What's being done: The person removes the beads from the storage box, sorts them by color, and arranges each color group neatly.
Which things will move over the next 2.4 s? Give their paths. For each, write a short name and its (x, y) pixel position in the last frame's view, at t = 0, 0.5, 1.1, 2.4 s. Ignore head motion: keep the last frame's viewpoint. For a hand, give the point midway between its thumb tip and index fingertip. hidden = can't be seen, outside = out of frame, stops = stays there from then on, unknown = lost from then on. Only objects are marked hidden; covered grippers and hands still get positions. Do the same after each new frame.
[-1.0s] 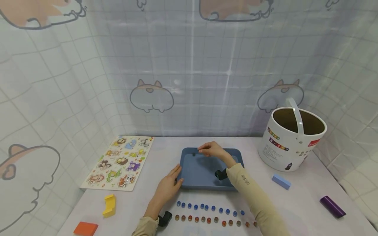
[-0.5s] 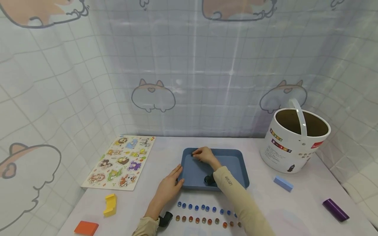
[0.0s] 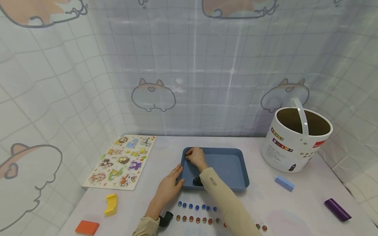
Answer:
small reddish-brown glass bead: hidden hidden (204, 142) (255, 183)
right hand: (181, 157) (180, 157) (198, 141) (252, 184)

